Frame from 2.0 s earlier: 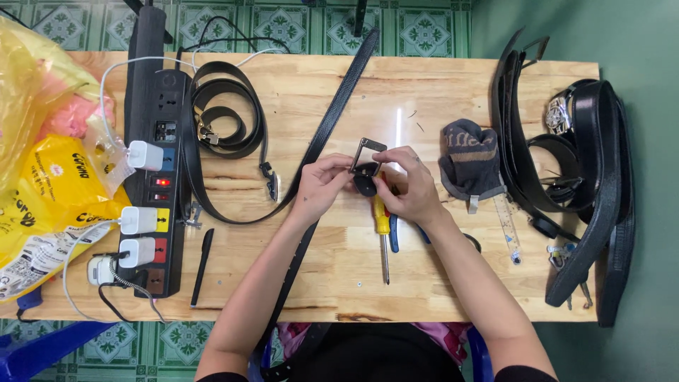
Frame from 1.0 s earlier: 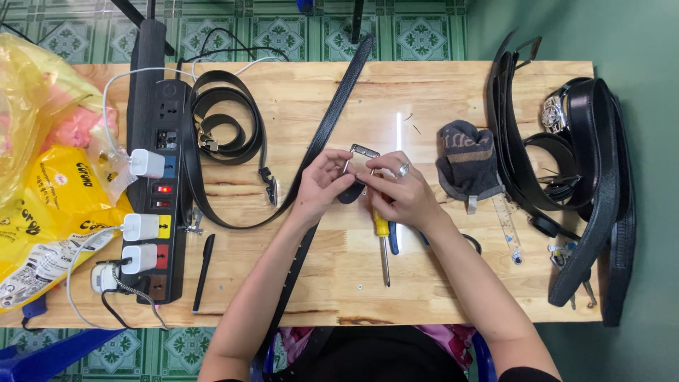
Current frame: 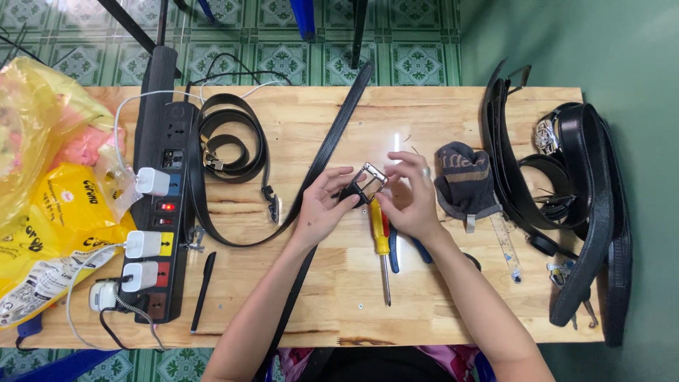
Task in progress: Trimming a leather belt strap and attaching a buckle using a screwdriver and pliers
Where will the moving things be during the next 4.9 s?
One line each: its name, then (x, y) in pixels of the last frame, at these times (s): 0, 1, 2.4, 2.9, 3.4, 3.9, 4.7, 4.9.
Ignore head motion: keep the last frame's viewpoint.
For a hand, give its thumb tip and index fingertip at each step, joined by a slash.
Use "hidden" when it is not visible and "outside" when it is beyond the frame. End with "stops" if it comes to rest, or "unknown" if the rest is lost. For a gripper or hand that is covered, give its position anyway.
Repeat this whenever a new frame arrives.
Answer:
left hand: (361, 198)/(353, 168) (346, 184)/(347, 171) (357, 193)/(346, 180) (359, 196)/(348, 184) (362, 194)/(353, 179) (355, 188)/(344, 167) (365, 199)/(360, 183) (365, 198)/(359, 184)
right hand: (376, 191)/(383, 170) (379, 180)/(383, 168) (377, 196)/(385, 171) (385, 189)/(391, 167) (389, 184)/(394, 162) (384, 191)/(381, 176) (374, 205)/(375, 177) (375, 208)/(375, 177)

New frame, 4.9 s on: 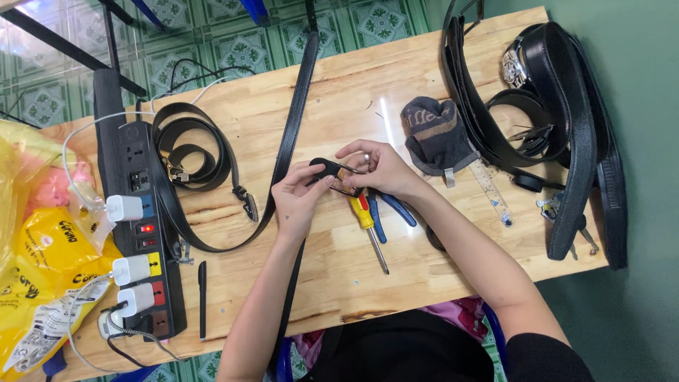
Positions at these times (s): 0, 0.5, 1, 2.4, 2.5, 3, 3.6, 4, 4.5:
metal pin buckle with black leather tab: (336, 176) (334, 178) (336, 183) (330, 189) (331, 192) (336, 192) (331, 187) (321, 182) (332, 191)
small black leather keeper loop: (528, 183) (528, 183) (528, 183) (523, 185) (523, 188) (378, 176) (353, 165) (349, 164) (343, 169)
left hand: (332, 178)/(323, 165) (332, 183)/(322, 170) (331, 184)/(310, 153) (320, 187)/(315, 165) (323, 191)/(317, 168) (331, 195)/(324, 167) (328, 191)/(319, 167) (317, 184)/(311, 162) (336, 190)/(328, 170)
right hand: (344, 185)/(338, 154) (344, 192)/(335, 161) (348, 195)/(337, 164) (530, 199)/(538, 193) (534, 197)/(539, 195) (386, 183)/(391, 171) (366, 162)/(370, 151) (352, 171)/(351, 156) (346, 178)/(346, 167)

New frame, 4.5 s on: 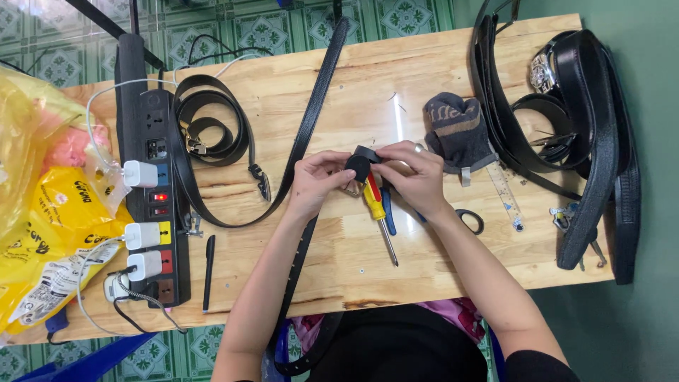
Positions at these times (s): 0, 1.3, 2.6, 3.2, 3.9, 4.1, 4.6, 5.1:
metal pin buckle with black leather tab: (355, 175) (356, 173) (361, 176) (368, 173) (371, 173) (371, 172) (376, 178) (377, 179)
small black leather keeper loop: (367, 155) (363, 158) (360, 170) (367, 170) (370, 171) (371, 170) (374, 175) (376, 176)
left hand: (358, 176)/(352, 155) (357, 168)/(347, 147) (349, 162)/(348, 158) (354, 167)/(351, 157) (355, 173)/(350, 156) (354, 172)/(348, 154) (362, 179)/(360, 158) (360, 179)/(359, 158)
right hand: (372, 163)/(374, 152) (367, 172)/(366, 161) (367, 180)/(366, 151) (355, 186)/(364, 153) (361, 182)/(366, 153) (361, 182)/(367, 153) (368, 179)/(369, 160) (366, 178)/(364, 170)

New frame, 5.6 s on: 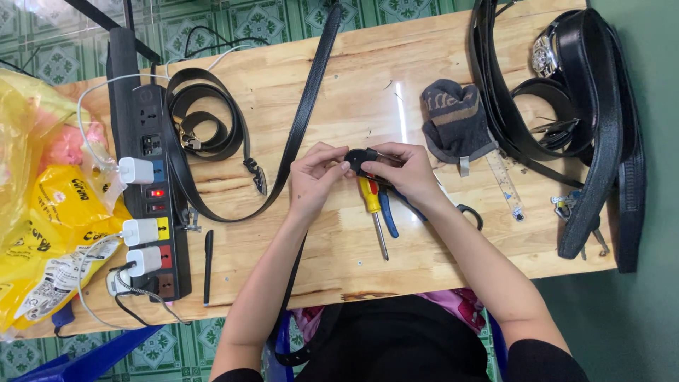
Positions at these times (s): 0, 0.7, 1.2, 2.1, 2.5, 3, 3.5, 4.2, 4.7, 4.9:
metal pin buckle with black leather tab: (369, 162) (387, 147) (390, 146) (401, 153) (404, 156) (409, 167) (407, 170) (415, 162) (416, 156) (417, 155)
small black leather keeper loop: (368, 160) (386, 145) (389, 144) (399, 151) (404, 155) (407, 166) (406, 169) (413, 160) (415, 155) (416, 153)
black leather strap with punched holes: (296, 270) (294, 315) (292, 289) (294, 266) (296, 271) (299, 263) (297, 265) (305, 267) (302, 264) (300, 262)
left hand: (350, 164)/(347, 146) (315, 175)/(305, 155) (319, 159)/(322, 152) (352, 155)/(353, 145) (349, 159)/(351, 145) (367, 183)/(369, 160) (364, 186)/(376, 164) (360, 184)/(375, 156) (351, 166)/(343, 157) (357, 165)/(349, 157)
right hand: (360, 166)/(363, 150) (377, 153)/(382, 140) (382, 148)/(389, 135) (392, 162)/(391, 145) (400, 164)/(397, 147) (404, 175)/(402, 165) (403, 177)/(399, 166) (410, 169)/(407, 158) (412, 161)/(409, 151) (412, 161)/(410, 151)

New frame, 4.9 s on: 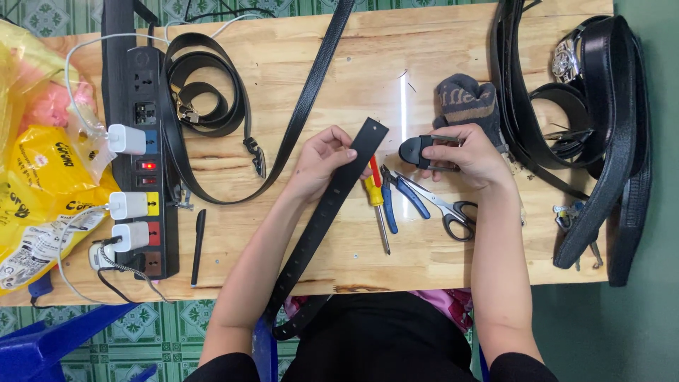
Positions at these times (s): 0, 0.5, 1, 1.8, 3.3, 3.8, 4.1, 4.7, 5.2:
metal pin buckle with black leather tab: (426, 152) (426, 151) (425, 152) (423, 153) (413, 173) (406, 176) stops
small black leather keeper loop: (425, 150) (425, 149) (423, 150) (422, 151) (412, 172) (404, 174) stops
black leather strap with punched holes: (299, 255) (293, 260) (290, 262) (312, 262) (292, 256) stops
left hand: (365, 156)/(357, 147) (365, 179)/(347, 172) (374, 174)/(341, 164) (376, 170)/(366, 131) (373, 185)/(391, 177) (378, 189)/(391, 172) (381, 193)/(393, 162) (384, 201)/(398, 169) (385, 201)/(399, 168)
right hand: (421, 157)/(419, 147) (421, 157)/(419, 145) (420, 156)/(417, 145) (419, 157)/(418, 145) (410, 184)/(402, 168) (403, 187)/(399, 172) (407, 190)/(401, 173) (405, 195)/(399, 179) (408, 190)/(401, 172)

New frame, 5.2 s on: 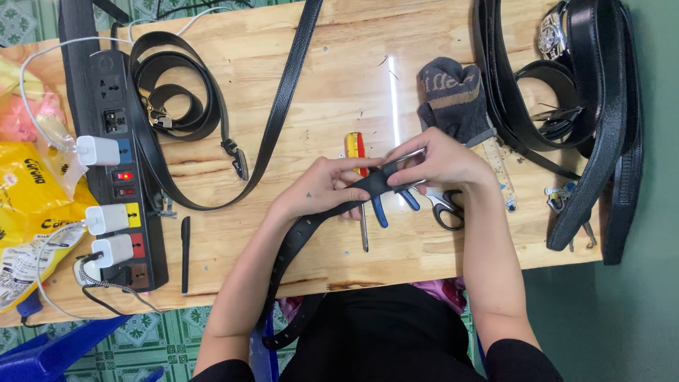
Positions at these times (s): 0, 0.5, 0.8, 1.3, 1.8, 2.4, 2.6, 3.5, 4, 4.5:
metal pin buckle with black leather tab: (394, 175) (407, 167) (395, 175) (393, 176) (394, 177) (405, 147) (409, 130) (399, 130) (393, 139) (381, 152)
small black leather keeper loop: (390, 172) (406, 165) (393, 172) (390, 174) (391, 175) (404, 144) (407, 128) (393, 132) (389, 142) (377, 154)
left hand: (370, 199)/(383, 164) (367, 205)/(370, 176) (369, 205)/(371, 179) (369, 196)/(373, 178) (369, 198)/(376, 177) (367, 191)/(371, 171) (364, 184)/(359, 159) (353, 172)/(348, 152) (355, 174)/(353, 152) (358, 177)/(356, 156)
right hand: (393, 186)/(385, 167) (404, 179)/(396, 161) (395, 184)/(386, 164) (393, 188)/(383, 170) (394, 191)/(382, 168) (398, 156)/(394, 138) (404, 138)/(401, 113) (400, 136)/(405, 112) (411, 113)/(398, 122) (393, 124)/(386, 137)

